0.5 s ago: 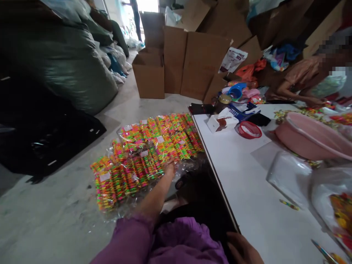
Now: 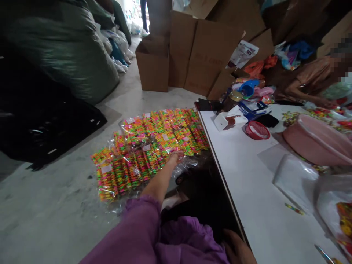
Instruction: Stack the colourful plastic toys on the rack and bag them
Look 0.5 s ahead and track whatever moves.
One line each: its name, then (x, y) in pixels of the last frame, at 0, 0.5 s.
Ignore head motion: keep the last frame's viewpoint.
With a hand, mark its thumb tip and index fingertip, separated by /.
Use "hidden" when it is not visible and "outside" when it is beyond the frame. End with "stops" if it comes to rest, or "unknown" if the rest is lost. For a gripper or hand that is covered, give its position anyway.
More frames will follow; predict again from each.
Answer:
right hand: (226, 239)/(222, 230) (243, 259)/(233, 241)

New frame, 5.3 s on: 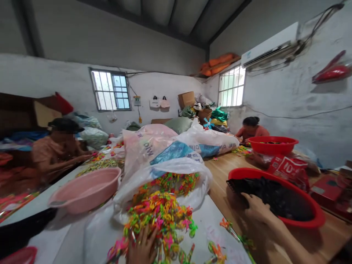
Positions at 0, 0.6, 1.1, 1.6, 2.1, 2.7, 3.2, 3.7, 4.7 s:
black plastic grid rack: hidden (251, 196) (250, 178) outside outside outside outside outside outside
black plastic grid rack: hidden (244, 207) (248, 232) stops
green, pink and yellow plastic toy: hidden hidden hidden (162, 253) outside outside outside outside outside
right hand: (252, 210)/(243, 195) (252, 212)/(258, 201) (256, 198)/(252, 188) outside outside/(166, 263) outside outside outside outside

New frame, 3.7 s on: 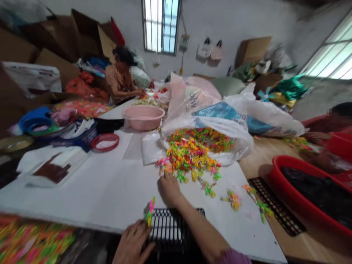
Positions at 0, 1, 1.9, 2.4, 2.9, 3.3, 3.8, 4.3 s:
black plastic grid rack: (176, 224) (177, 199) (174, 213) (173, 207) (177, 203) (178, 204) (179, 205) (177, 209)
green, pink and yellow plastic toy: (151, 211) (152, 191) (148, 196) (148, 196) (148, 196) (151, 192) (152, 192) (150, 195)
orange and yellow plastic toy: (167, 170) (176, 188) (146, 229) (145, 221) (150, 216) (151, 219) (152, 221) (151, 225)
pink plastic toy: (161, 164) (161, 164) (161, 164) (165, 179) (160, 190) (163, 194) (158, 194) (153, 199)
left hand: (150, 247)/(151, 233) (155, 221)/(153, 207) (146, 233)/(150, 217) (150, 230)/(148, 218) (147, 199)/(145, 191) (160, 204)/(153, 206) (153, 197)/(158, 194) (156, 199)/(158, 199)
right hand: (164, 185)/(162, 183) (163, 203)/(166, 204) (158, 200)/(156, 200) (164, 188)/(164, 189) (156, 198)/(158, 197) (163, 203)/(163, 202) (156, 200)/(154, 199) (161, 199)/(157, 197)

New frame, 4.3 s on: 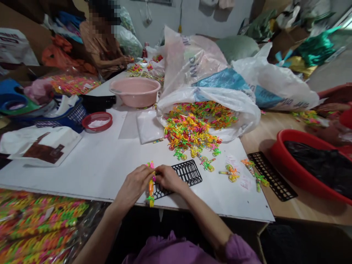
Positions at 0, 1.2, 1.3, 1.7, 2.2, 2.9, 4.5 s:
black plastic grid rack: (176, 179) (172, 174) (173, 175) (173, 174) (175, 181) (170, 180) (170, 183)
green, pink and yellow plastic toy: (149, 168) (142, 172) (142, 172) (142, 172) (142, 172) (141, 170) hidden
orange and yellow plastic toy: (151, 194) hidden hidden hidden (145, 186) (140, 195) hidden
pink plastic toy: (152, 171) (145, 168) (145, 168) (145, 168) (145, 168) (145, 168) (145, 174)
green and yellow plastic toy: (180, 154) (155, 184) (154, 188) (149, 183) (146, 190) (146, 190) (146, 200)
orange toy bicycle with yellow-green wheels: hidden hidden hidden hidden hidden (175, 148) (158, 165)
left hand: (154, 171)/(156, 171) (146, 191)/(153, 185) (147, 191)/(153, 185) (150, 194)/(156, 189) (148, 204)/(158, 200) (142, 171)/(141, 161) (161, 175)/(155, 159)
right hand: (161, 171)/(157, 169) (154, 188)/(153, 187) (157, 189)/(154, 189) (154, 192)/(153, 192) (169, 132)/(169, 134) (177, 138)/(177, 141) (160, 175)/(160, 173)

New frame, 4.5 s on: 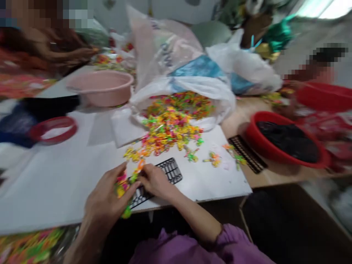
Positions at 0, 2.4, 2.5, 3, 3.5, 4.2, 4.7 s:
green and yellow plastic toy: (127, 210) hidden (142, 191) (142, 191) hidden hidden hidden
orange toy bicycle with yellow-green wheels: (139, 169) hidden (46, 169) (34, 188) (140, 166) (149, 171) (142, 183)
small yellow-green toy wheel: hidden (100, 106) (78, 117) (68, 175) (153, 166) (162, 170) (159, 180)
right hand: (142, 178)/(142, 176) (100, 108)/(103, 104) (80, 120)/(82, 115) (75, 179)/(62, 169) (153, 172)/(153, 160) (165, 172)/(167, 165) (160, 185)/(163, 180)

